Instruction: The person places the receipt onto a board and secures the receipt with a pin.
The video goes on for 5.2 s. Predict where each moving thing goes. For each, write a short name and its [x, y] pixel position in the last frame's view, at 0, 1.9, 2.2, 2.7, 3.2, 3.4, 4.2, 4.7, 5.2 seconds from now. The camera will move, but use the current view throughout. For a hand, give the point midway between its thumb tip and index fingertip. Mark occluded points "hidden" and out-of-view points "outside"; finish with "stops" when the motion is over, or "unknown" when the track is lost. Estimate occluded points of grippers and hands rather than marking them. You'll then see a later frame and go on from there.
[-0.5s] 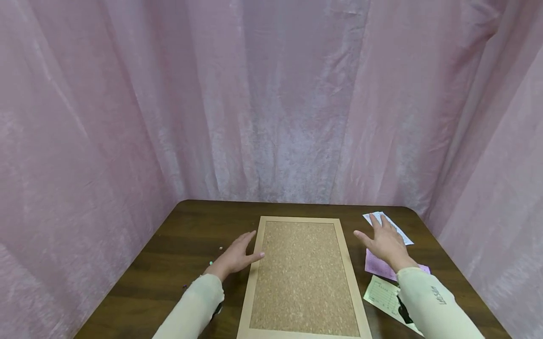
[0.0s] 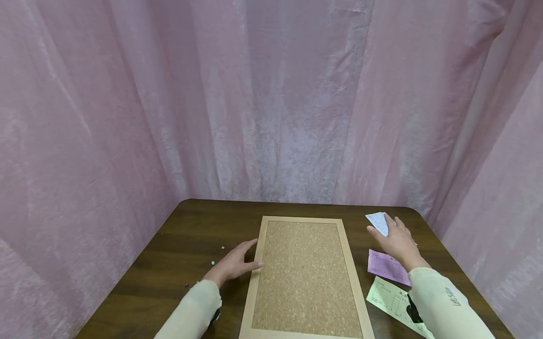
left hand: [257, 250] [255, 262] [255, 262] unknown
right hand: [374, 220] [417, 229] [415, 231] [412, 232] [410, 235] [408, 236] [405, 239] stops

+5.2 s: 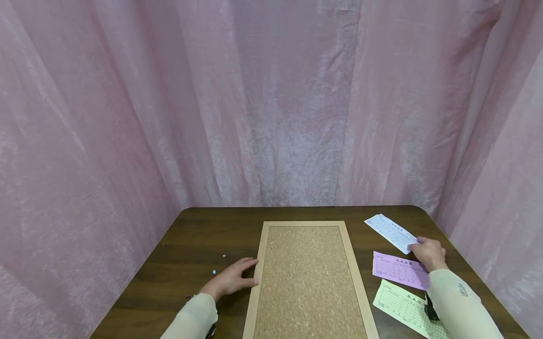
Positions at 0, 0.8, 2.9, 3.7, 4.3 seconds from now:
white paper receipt: [393, 234] [391, 234] [424, 247] [407, 230] hidden
right hand: [411, 241] [409, 241] [449, 258] [430, 234] unknown

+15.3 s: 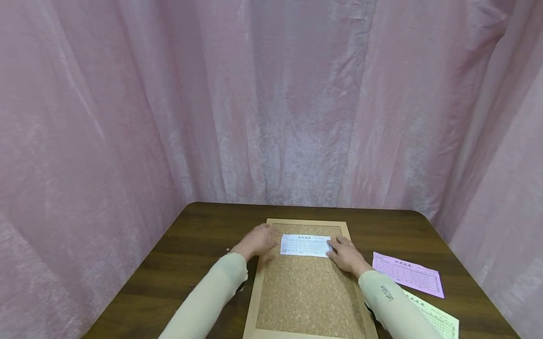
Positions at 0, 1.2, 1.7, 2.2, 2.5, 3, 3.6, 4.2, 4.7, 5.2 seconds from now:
left hand: [276, 235] [255, 217] [231, 218] [223, 228] [220, 232] [224, 236] [225, 238] [224, 242] stops

